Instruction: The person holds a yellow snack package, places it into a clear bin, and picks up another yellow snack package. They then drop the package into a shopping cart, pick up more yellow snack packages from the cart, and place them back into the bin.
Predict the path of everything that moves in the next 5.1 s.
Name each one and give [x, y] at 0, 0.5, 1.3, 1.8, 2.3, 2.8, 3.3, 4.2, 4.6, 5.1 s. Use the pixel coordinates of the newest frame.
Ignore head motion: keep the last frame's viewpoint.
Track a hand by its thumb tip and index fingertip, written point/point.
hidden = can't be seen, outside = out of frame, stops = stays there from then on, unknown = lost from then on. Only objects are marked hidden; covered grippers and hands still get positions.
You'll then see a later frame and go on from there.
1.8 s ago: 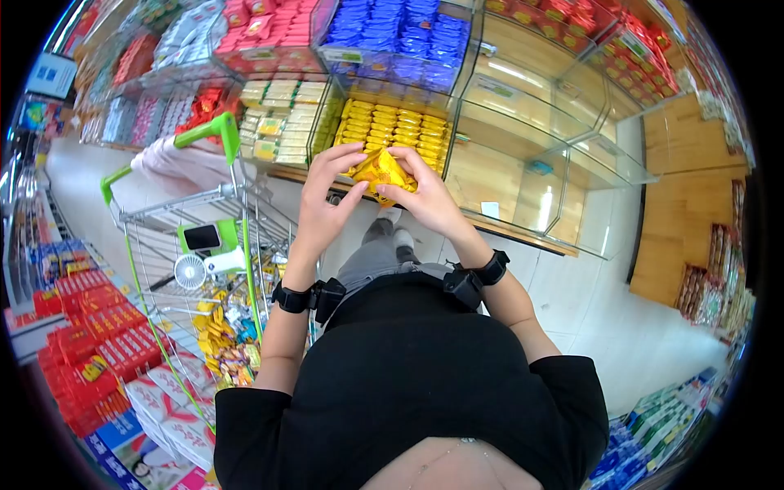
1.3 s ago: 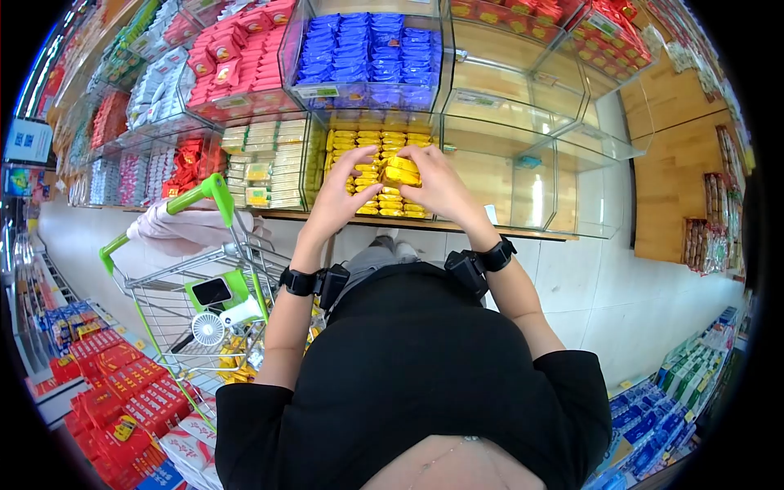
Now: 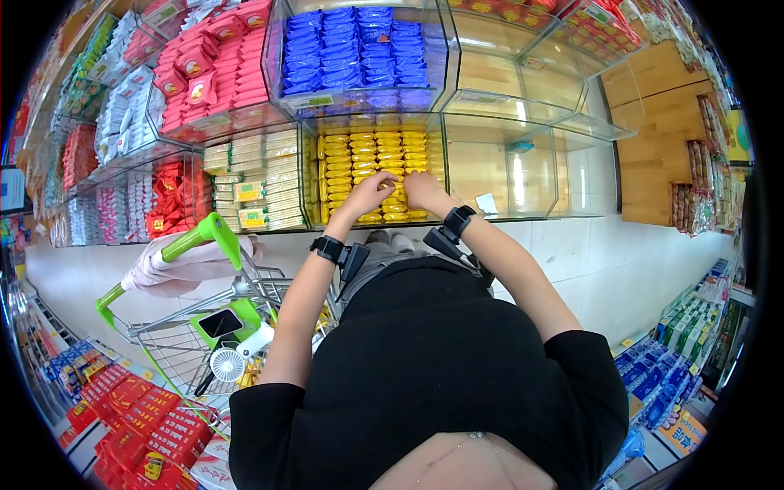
left hand: [393, 186]/[396, 178] [386, 195]/[390, 187] [382, 196]/[385, 189] [384, 194]/[386, 188] [379, 195]/[382, 189] [379, 197]/[382, 191] [375, 201]/[378, 193] [362, 216]/[365, 205] [361, 237]/[362, 224] [366, 306]/[366, 290]
right hand: [414, 196]/[414, 186] [405, 189]/[407, 182] [407, 192]/[407, 182] [414, 193]/[412, 181] [414, 194]/[415, 191] [410, 198]/[414, 193] [411, 197]/[413, 195] [395, 168]/[395, 170] [404, 194]/[403, 186] [386, 275]/[382, 276]

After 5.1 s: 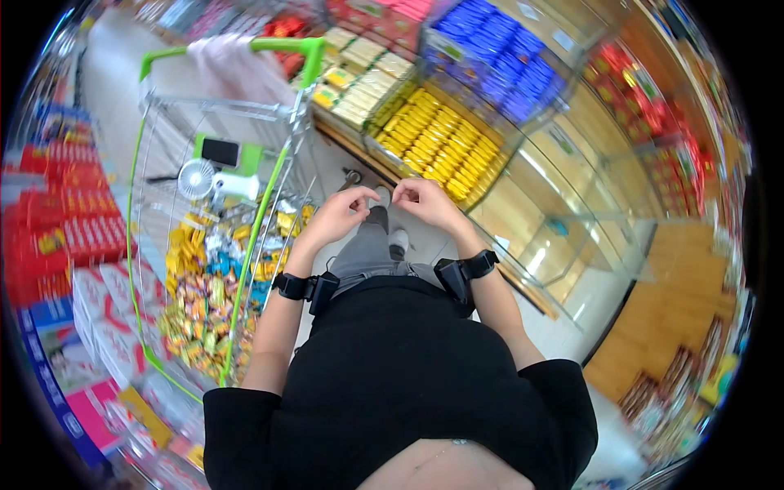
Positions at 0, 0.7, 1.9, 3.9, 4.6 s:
yellow snack package: hidden hidden [238, 276] [259, 271] [187, 253]
left hand: [365, 210]/[377, 195] [297, 240]/[304, 219] [229, 274]/[229, 259] [255, 271]/[259, 265] [149, 275]/[175, 263]
right hand: [402, 199]/[398, 198] [336, 205]/[329, 204] [234, 249]/[231, 245] [221, 248]/[220, 244] [209, 244]/[200, 229]

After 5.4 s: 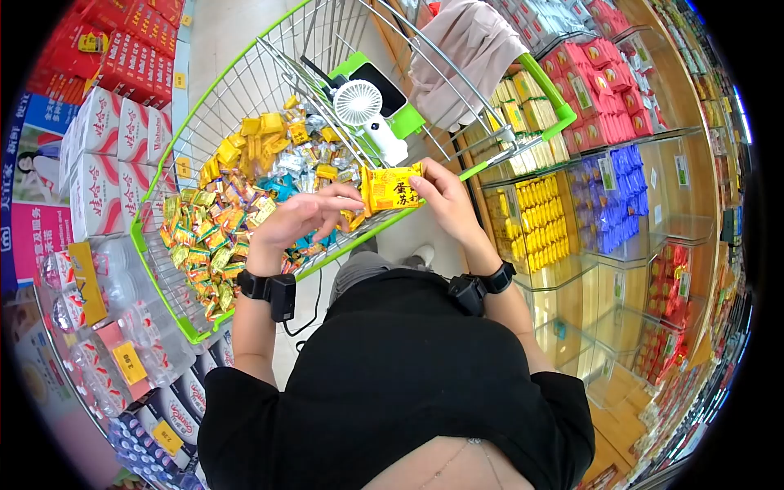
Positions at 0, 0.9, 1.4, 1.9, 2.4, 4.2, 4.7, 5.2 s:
yellow snack package: [393, 189] [395, 189] [389, 193] [392, 196] [393, 196] hidden hidden [421, 194]
yellow snack package: [353, 219] [353, 219] [353, 219] [351, 218] [341, 213] [369, 147] [388, 135] [400, 144]
left hand: [314, 198]/[359, 204] [325, 178]/[335, 194] [349, 203]/[350, 207] [361, 219]/[357, 218] [345, 202]/[346, 208] [347, 166]/[345, 133] [366, 142]/[374, 120] [391, 157]/[391, 132]

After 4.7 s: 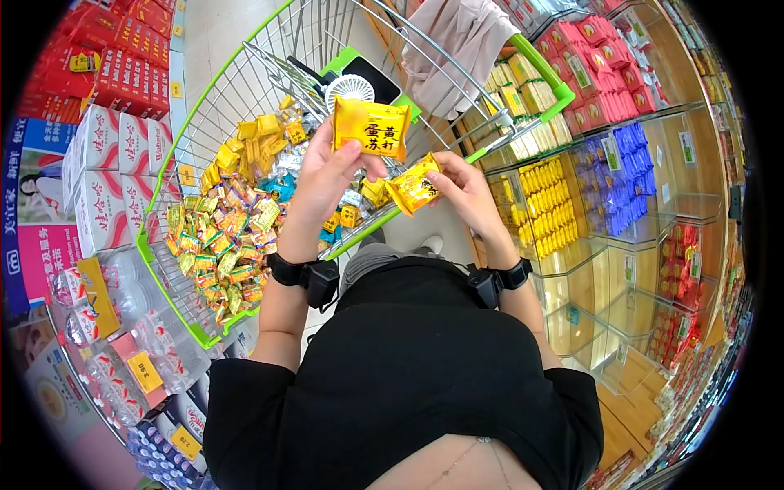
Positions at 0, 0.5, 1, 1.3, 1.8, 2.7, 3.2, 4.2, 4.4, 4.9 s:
yellow snack package: hidden [417, 186] [420, 190] [434, 181] [457, 178] [553, 243] [588, 266] [576, 244] [565, 243] hidden
yellow snack package: [370, 129] [382, 136] [380, 151] [407, 173] [452, 197] [560, 266] [595, 281] [581, 246] [569, 246] hidden
left hand: [353, 138]/[361, 114] [380, 151]/[379, 125] [361, 152]/[370, 131] [391, 176]/[395, 155] [437, 201]/[431, 177] [540, 258]/[542, 222] [575, 276]/[588, 252] [569, 246]/[578, 239] [562, 241]/[569, 235] [558, 233]/[562, 230]

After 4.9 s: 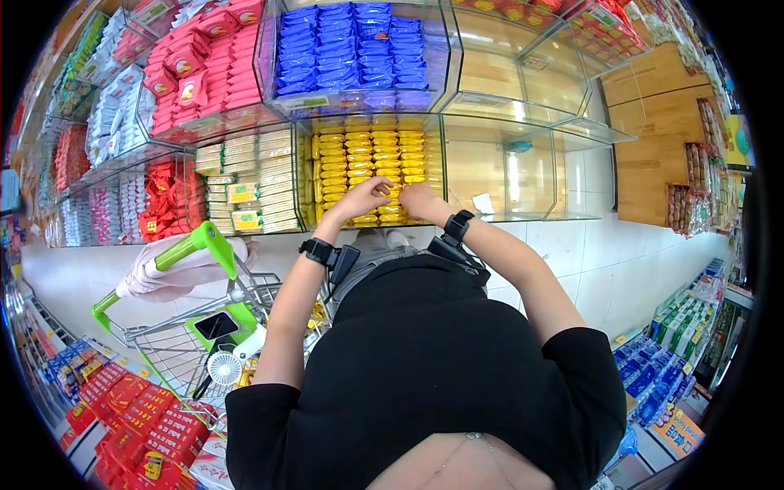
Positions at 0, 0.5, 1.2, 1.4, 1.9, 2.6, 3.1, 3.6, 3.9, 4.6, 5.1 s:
left hand: [389, 198]/[391, 185] [384, 199]/[385, 188] [378, 191]/[378, 181] [378, 190]/[379, 181] [372, 187]/[374, 179] [372, 185]/[374, 179] [373, 181]/[376, 175] [369, 182]/[373, 177] [367, 178]/[369, 174] [356, 185]/[357, 179] [346, 196]/[347, 189]
right hand: [412, 206]/[410, 201] [406, 206]/[406, 202] [411, 210]/[408, 199] [412, 212]/[406, 197] [412, 213]/[403, 193] [420, 207]/[416, 201] [412, 206]/[412, 203] [413, 214]/[412, 206] [411, 207]/[411, 204] [416, 215]/[415, 217] [411, 212]/[413, 215]

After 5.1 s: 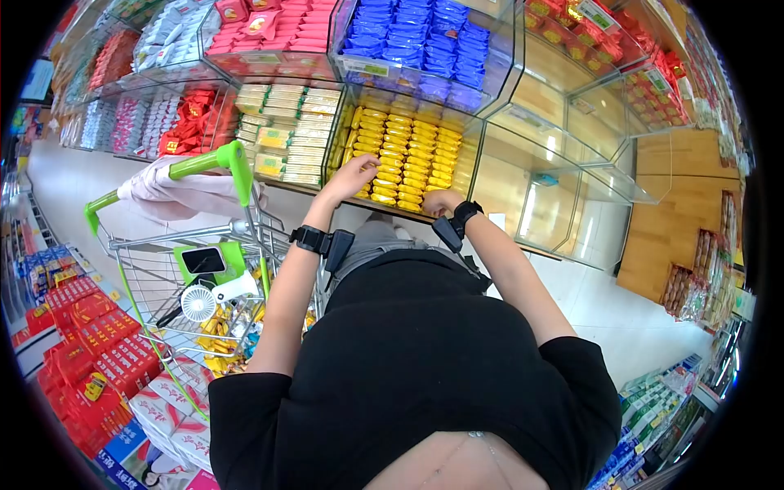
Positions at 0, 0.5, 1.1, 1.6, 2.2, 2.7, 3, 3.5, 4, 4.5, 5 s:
yellow snack package: hidden hidden [258, 312] [258, 312] [258, 312] [258, 312] [258, 312] [258, 312] [257, 312] [258, 315] [233, 338]
left hand: [376, 168]/[379, 163] [359, 205]/[364, 196] [348, 286]/[349, 273] [300, 346]/[299, 333] [244, 386]/[241, 376] [245, 361]/[245, 352] [250, 346]/[251, 336] [258, 328]/[258, 318] [258, 317]/[256, 310] [254, 321]/[258, 314] [235, 356]/[234, 345]
right hand: [429, 208]/[429, 212] [433, 179]/[420, 172] [396, 249]/[381, 245] [319, 311]/[304, 311] [263, 372]/[254, 374] [257, 374]/[250, 377] [254, 374]/[247, 377] [256, 371]/[250, 373] [257, 366]/[251, 366] stops

